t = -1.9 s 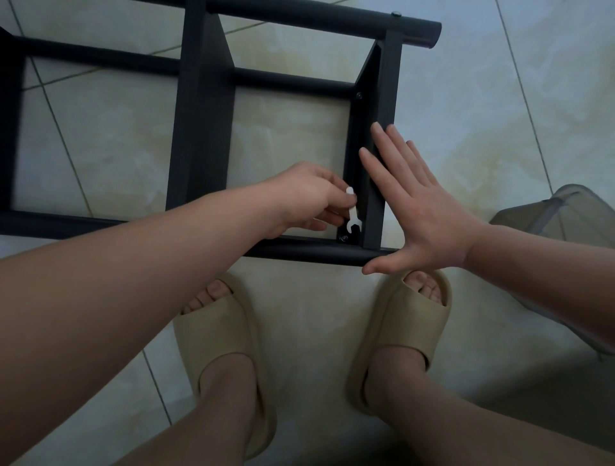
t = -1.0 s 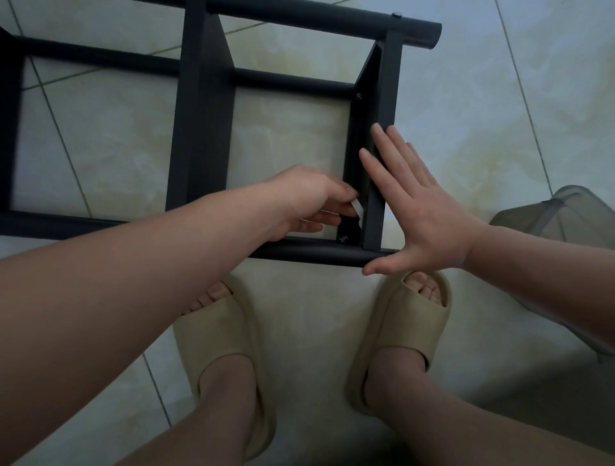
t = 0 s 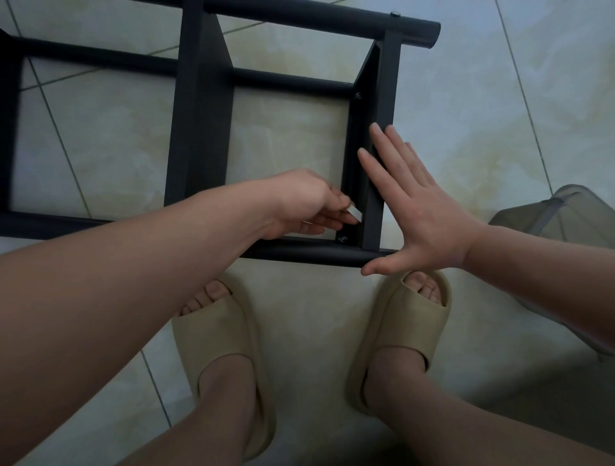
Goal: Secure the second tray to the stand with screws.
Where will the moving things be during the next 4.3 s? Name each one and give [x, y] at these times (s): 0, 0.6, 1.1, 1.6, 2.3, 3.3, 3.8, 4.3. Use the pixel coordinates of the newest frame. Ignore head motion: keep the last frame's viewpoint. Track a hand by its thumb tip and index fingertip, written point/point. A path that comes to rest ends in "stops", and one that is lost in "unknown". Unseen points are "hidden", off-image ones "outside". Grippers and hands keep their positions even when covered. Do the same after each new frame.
small silver wrench: [354, 211] [348, 220] [346, 229] [307, 190] [257, 167] [320, 215] [323, 233] [332, 219]
black three-tray metal stand: [202, 130] [201, 130] [200, 130] [192, 129] [218, 134] [312, 156] [315, 158] [318, 161]
left hand: [347, 201]/[352, 206] [338, 213]/[343, 220] [333, 230]/[341, 237] [290, 180]/[295, 190] [233, 170]/[240, 179] [305, 216]/[310, 216] [313, 230]/[319, 227] [327, 206]/[328, 207]
right hand: [352, 259]/[364, 147] [350, 259]/[361, 147] [350, 259]/[362, 149] [346, 250]/[344, 158] [337, 251]/[333, 231] [340, 275]/[338, 158] [334, 272]/[339, 177] [333, 271]/[344, 174]

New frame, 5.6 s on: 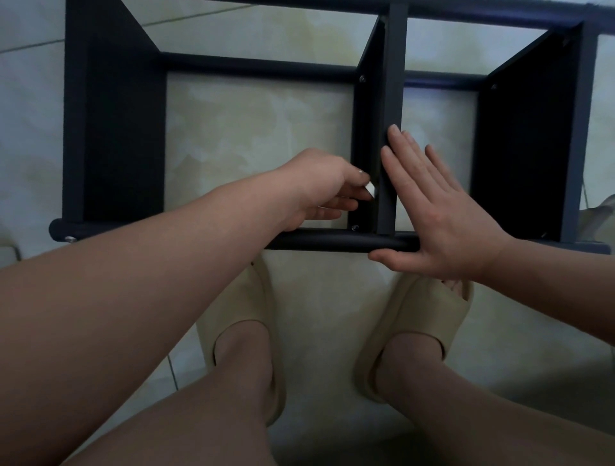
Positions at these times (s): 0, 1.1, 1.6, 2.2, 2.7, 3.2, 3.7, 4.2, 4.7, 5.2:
small silver wrench: [370, 188] [364, 202] [360, 210] [362, 218] [368, 204] [367, 187] [366, 189] [368, 189] [368, 194] [364, 199]
left hand: [366, 177]/[367, 182] [350, 200]/[357, 203] [344, 211]/[354, 217] [347, 222]/[352, 228] [363, 197]/[367, 198] [365, 167]/[365, 173] [364, 173]/[365, 177] [366, 176]/[368, 179] [361, 185]/[366, 192] [352, 196]/[359, 199]

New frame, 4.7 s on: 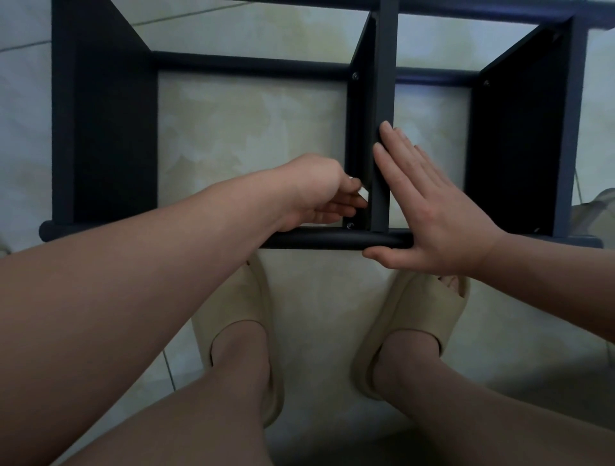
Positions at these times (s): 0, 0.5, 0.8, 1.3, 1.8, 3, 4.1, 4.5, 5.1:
small silver wrench: [362, 192] [359, 198] [356, 203] [355, 211] [349, 215] [362, 172] [363, 191] [357, 196] [353, 206]
left hand: [356, 183]/[361, 190] [346, 194]/[353, 197] [344, 201]/[353, 207] [340, 217]/[350, 223] [333, 216]/[341, 217] [356, 160]/[359, 167] [357, 182]/[361, 189] [347, 186]/[353, 192] [338, 205]/[347, 212]

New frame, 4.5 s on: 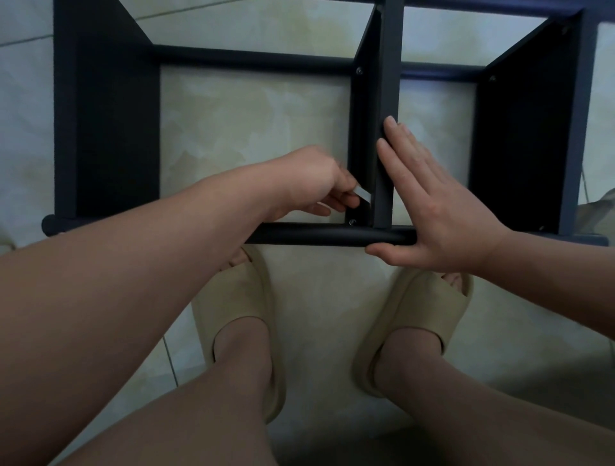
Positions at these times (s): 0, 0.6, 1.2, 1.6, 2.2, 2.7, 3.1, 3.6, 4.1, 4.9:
small silver wrench: [361, 193] [356, 204] [357, 212] [356, 201] [364, 175] [363, 181] [365, 180] [364, 188] [360, 193] [356, 206]
left hand: [351, 183]/[357, 189] [341, 203]/[351, 209] [341, 219]/[347, 224] [341, 197]/[350, 196] [362, 168]/[363, 165] [360, 167]/[361, 173] [362, 166]/[365, 173] [361, 175]/[362, 184] [350, 183]/[354, 189] [341, 209]/[346, 215]

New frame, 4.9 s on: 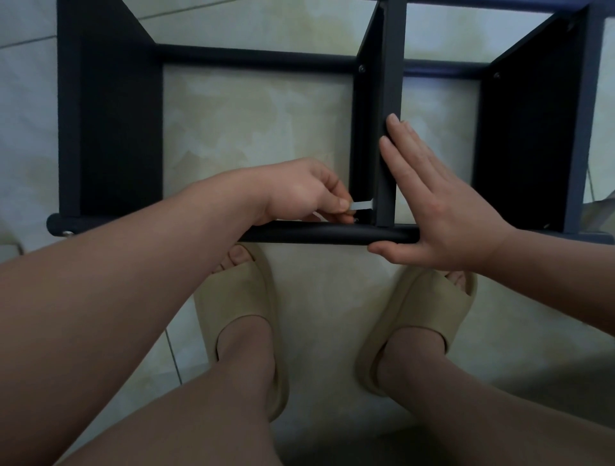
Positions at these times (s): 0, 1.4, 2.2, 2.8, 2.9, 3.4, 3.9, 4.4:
small silver wrench: [359, 206] outside [316, 137] [322, 345] [319, 349] [317, 331] [306, 360] [353, 339]
black three-tray metal stand: [364, 118] [364, 140] [357, 241] [365, 359] [362, 362] [373, 377] [363, 329] [369, 305]
left hand: [344, 208]/[349, 214] outside [243, 151]/[259, 143] [270, 347]/[275, 353] [265, 350]/[271, 357] [270, 320]/[282, 342] [270, 347]/[280, 359] [336, 324]/[345, 340]
right hand: [365, 235]/[386, 137] outside [477, 230]/[455, 199] [442, 416]/[436, 372] [438, 422]/[435, 377] outside/[406, 243] [362, 452]/[394, 234] [368, 436]/[402, 225]

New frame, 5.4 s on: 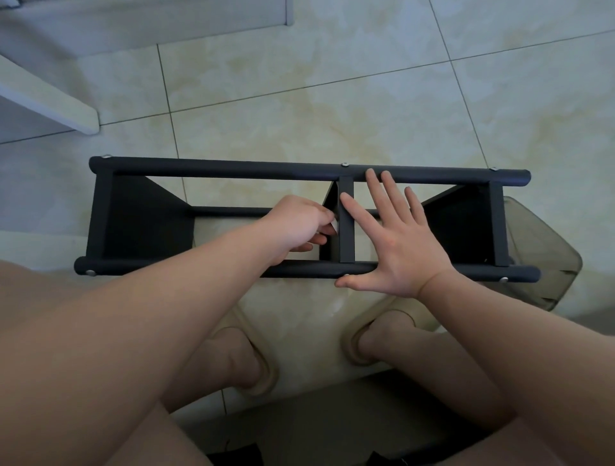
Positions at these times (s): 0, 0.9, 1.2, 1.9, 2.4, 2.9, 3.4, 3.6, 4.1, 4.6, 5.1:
small silver wrench: [334, 225] [334, 231] [333, 232] [328, 239] [326, 246] [322, 244] [330, 229] [326, 224] [333, 220] stops
left hand: [330, 210]/[335, 216] [328, 220]/[333, 226] [324, 222]/[331, 228] [317, 233]/[324, 241] [314, 246]/[322, 253] [302, 242]/[313, 249] [334, 215]/[329, 218] [330, 209]/[325, 213] [325, 206]/[331, 212] stops

